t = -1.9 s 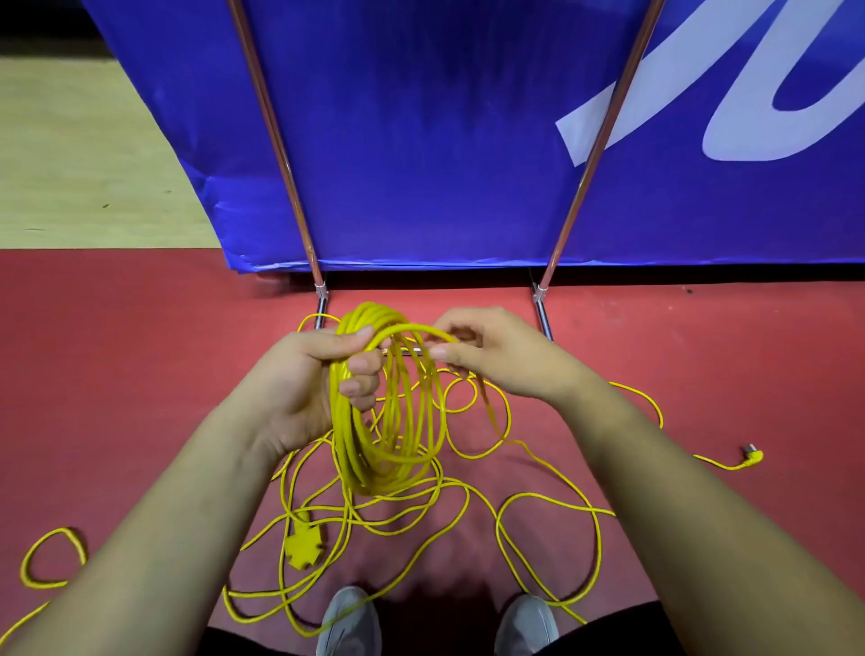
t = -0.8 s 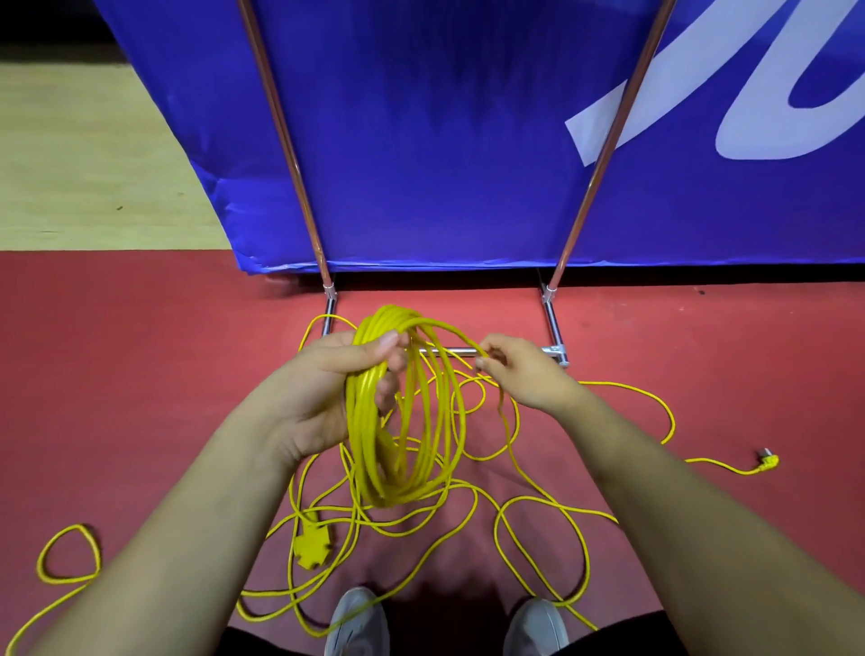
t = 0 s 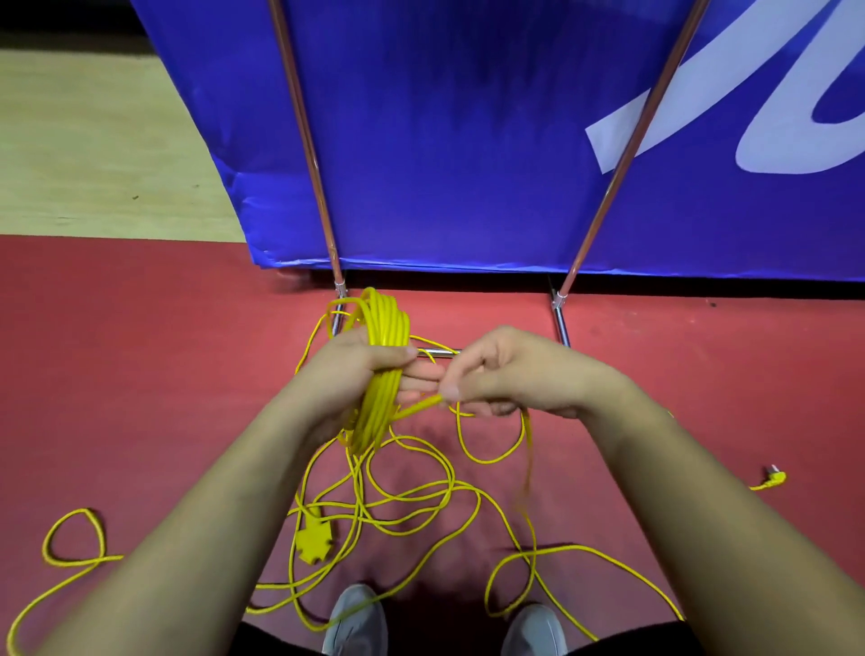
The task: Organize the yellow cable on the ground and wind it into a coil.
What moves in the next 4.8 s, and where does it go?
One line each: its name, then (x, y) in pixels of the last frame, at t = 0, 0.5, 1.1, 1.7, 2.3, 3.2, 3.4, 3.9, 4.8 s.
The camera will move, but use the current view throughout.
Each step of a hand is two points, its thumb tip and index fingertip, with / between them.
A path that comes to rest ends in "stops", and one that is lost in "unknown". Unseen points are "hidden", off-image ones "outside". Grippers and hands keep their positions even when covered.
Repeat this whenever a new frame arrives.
yellow extension cord: (380, 372) (407, 368) (401, 395) (389, 401) (393, 402) (379, 353) (372, 348) (405, 377) (407, 416)
left hand: (420, 353)/(423, 352) (410, 304)/(412, 305) (430, 334)/(430, 340) (412, 332)/(430, 359) (427, 330)/(431, 358) (370, 278)/(378, 289) (367, 274)/(380, 288) (453, 364)/(449, 366) (430, 353)/(446, 363)
right hand: (446, 394)/(447, 407) (486, 351)/(490, 356) (442, 356)/(448, 359) (463, 329)/(456, 329) (501, 337)/(494, 334) (502, 407)/(519, 403) (496, 394)/(510, 394) (468, 424)/(463, 431) (479, 328)/(473, 331)

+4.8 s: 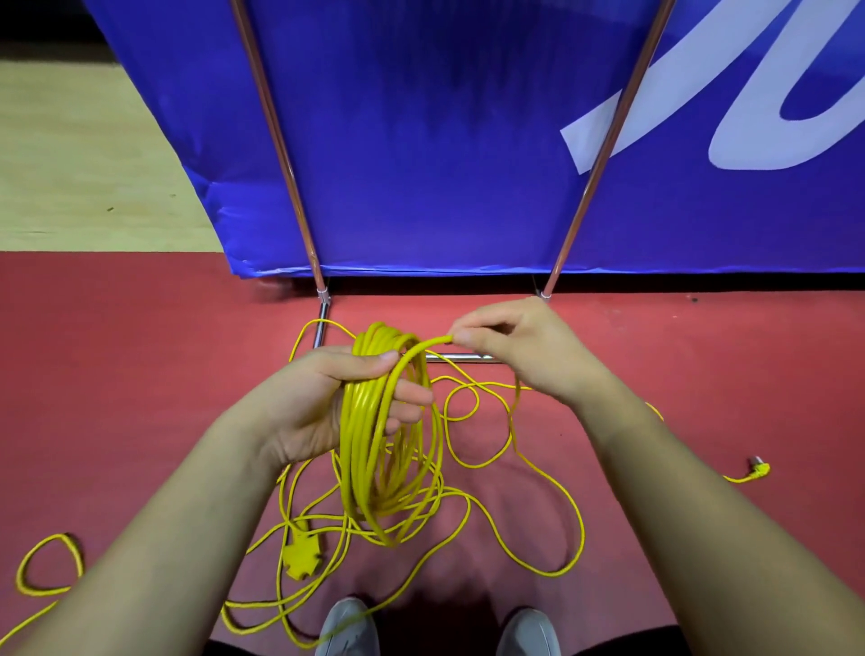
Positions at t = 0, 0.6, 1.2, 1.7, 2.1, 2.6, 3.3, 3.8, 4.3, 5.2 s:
yellow extension cord: (381, 430) (364, 429) (374, 431) (366, 381) (347, 366) (374, 404) (367, 401) (364, 409) (365, 424) (379, 434)
left hand: (401, 365)/(419, 375) (402, 358)/(399, 383) (417, 371)/(427, 385) (357, 318)/(366, 312) (356, 314)/(366, 311) (406, 363)/(404, 375) (397, 379)/(405, 357) (402, 358)/(410, 365) (397, 366)/(397, 368) (399, 375)/(402, 373)
right hand: (453, 337)/(447, 340) (479, 363)/(480, 364) (420, 358)/(420, 342) (494, 402)/(513, 402) (476, 390)/(484, 395) (435, 354)/(447, 354) (491, 316)/(475, 318) (403, 364)/(409, 348) (478, 388)/(483, 387) (446, 359)/(443, 353)

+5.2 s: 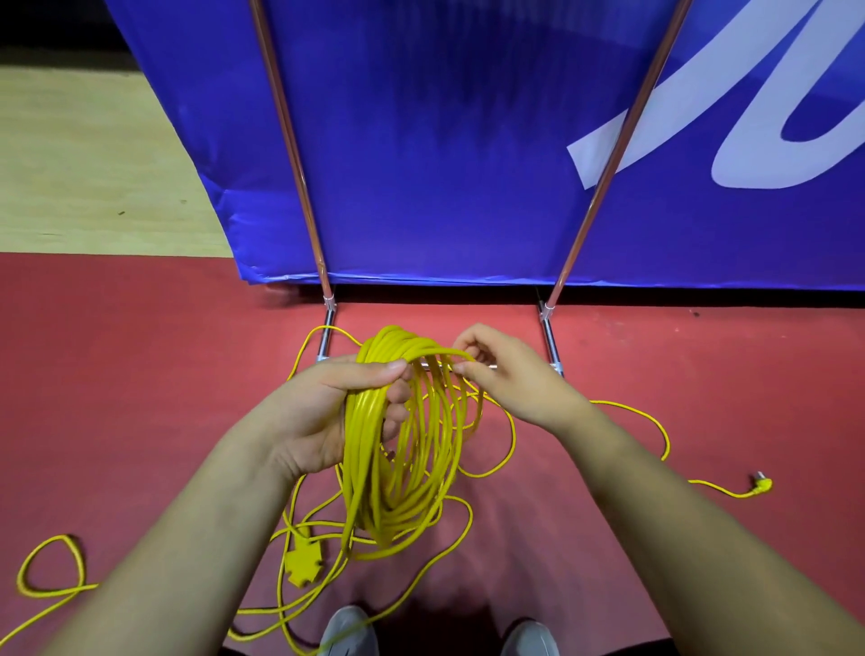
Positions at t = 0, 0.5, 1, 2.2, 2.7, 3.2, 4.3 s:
yellow extension cord: (392, 440) (376, 383) (369, 383) (382, 435) (373, 429) (367, 422) (358, 381)
left hand: (417, 382)/(417, 380) (366, 302)/(385, 299) (410, 371)/(415, 373) (415, 372)/(432, 380) (410, 376)/(413, 372) (395, 368)/(410, 374) (369, 310)/(382, 311)
right hand: (456, 367)/(453, 362) (461, 425)/(470, 426) (430, 428)/(431, 434) (433, 360)/(421, 355) (459, 372)/(453, 361) (472, 334)/(461, 331) (463, 384)/(467, 394)

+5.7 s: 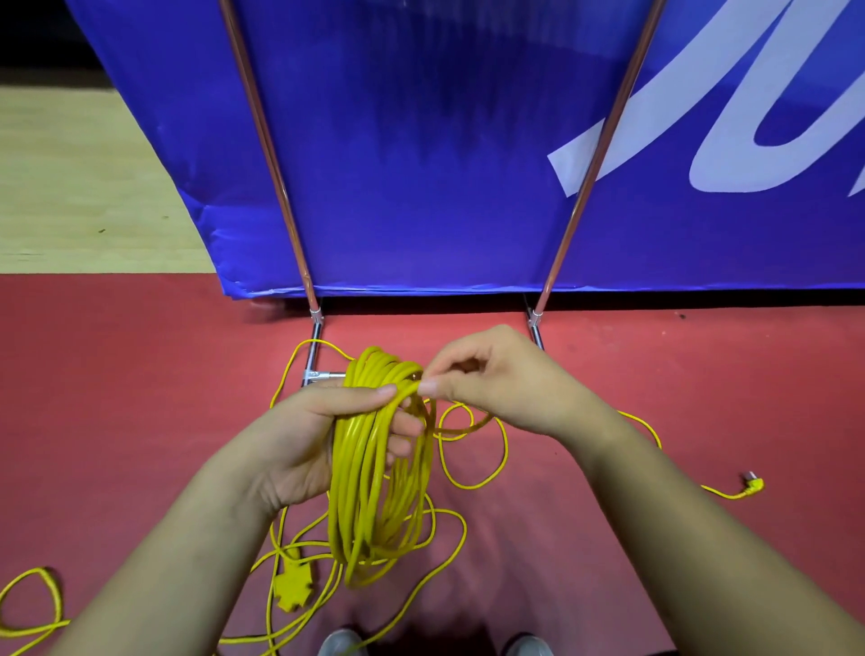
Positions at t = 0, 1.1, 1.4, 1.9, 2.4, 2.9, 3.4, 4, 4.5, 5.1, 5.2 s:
yellow extension cord: (373, 467) (369, 471) (382, 474) (362, 479) (381, 453) (352, 423) (321, 397) (377, 435) (356, 437) (350, 456) (354, 449)
left hand: (409, 420)/(418, 419) (401, 422)/(411, 424) (414, 428)/(420, 426) (408, 434)/(420, 425) (382, 382)/(384, 391) (340, 355)/(374, 355) (339, 338)/(351, 338) (386, 366)/(387, 365) (373, 400)/(396, 391) (398, 421)/(400, 420) (383, 406)/(380, 399)
right hand: (418, 389)/(423, 395) (472, 376)/(480, 391) (437, 398)/(451, 403) (443, 397)/(432, 391) (465, 408)/(471, 413) (481, 387)/(499, 399) (469, 379)/(473, 390) (456, 403)/(457, 409) (473, 346)/(464, 365) (399, 403)/(407, 403) (420, 411)/(440, 411)

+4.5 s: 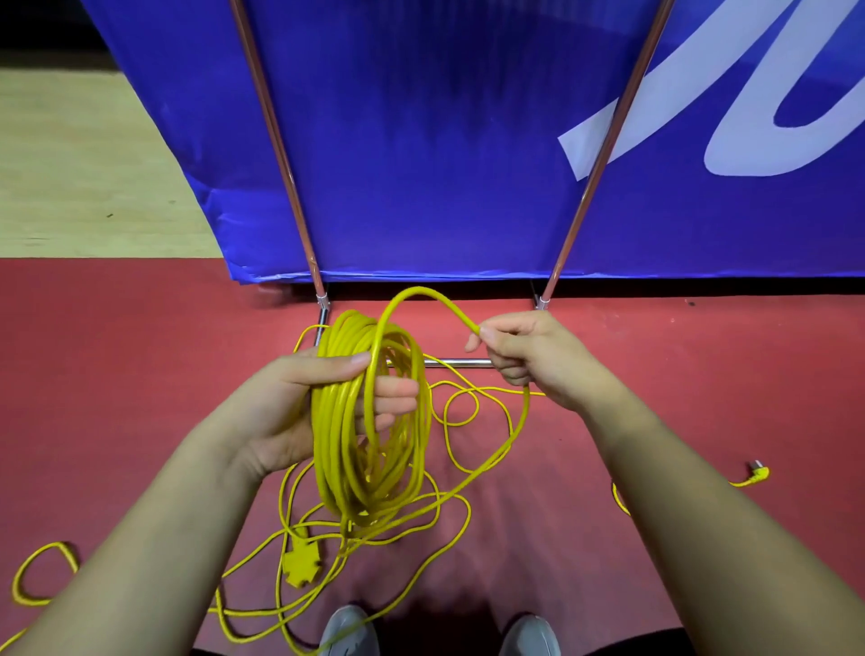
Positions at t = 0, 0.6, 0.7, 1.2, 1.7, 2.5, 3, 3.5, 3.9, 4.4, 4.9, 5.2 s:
yellow extension cord: (362, 419) (356, 437) (361, 430) (353, 438) (366, 443) (364, 410) (325, 387) (360, 435) (346, 418) (352, 447) (334, 432) (343, 448)
left hand: (380, 382)/(403, 374) (405, 404)/(406, 402) (390, 388)/(387, 382) (381, 410)/(401, 400) (402, 406)/(406, 406) (362, 363)/(367, 368) (336, 315)/(337, 327) (405, 409)/(418, 418) (375, 365)/(365, 371) (400, 408)/(394, 414) (363, 401)/(377, 398) (396, 416)/(407, 418)
right hand: (480, 331)/(470, 350) (406, 386)/(413, 386) (426, 395)/(446, 395) (452, 366)/(445, 376) (408, 396)/(426, 380) (457, 393)/(474, 401) (472, 380)/(479, 390) (406, 397)/(422, 405) (464, 400)/(459, 416) (426, 385)/(422, 397) (452, 386)/(440, 391) (428, 412)/(419, 421)

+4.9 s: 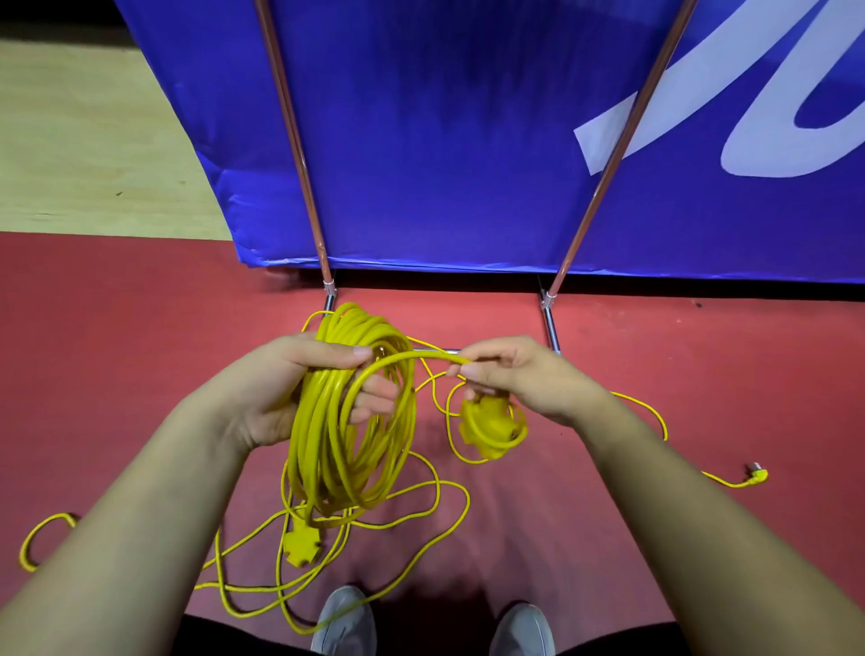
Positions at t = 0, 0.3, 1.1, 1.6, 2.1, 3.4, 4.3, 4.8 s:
yellow extension cord: (345, 413) (353, 429) (358, 410) (360, 426) (362, 406) (381, 407) (369, 403) (368, 392)
left hand: (377, 382)/(388, 381) (406, 399)/(416, 402) (392, 362)/(400, 380) (410, 391)/(399, 392) (407, 354)/(385, 341) (431, 351)/(419, 375) (394, 336)/(407, 352) (381, 323)/(385, 335)
right hand: (461, 373)/(449, 377) (438, 397)/(428, 405) (455, 371)/(439, 362) (461, 455)/(436, 423) (461, 388)/(437, 370) (441, 343)/(440, 338) (442, 342)/(431, 345) (408, 418)/(409, 333)

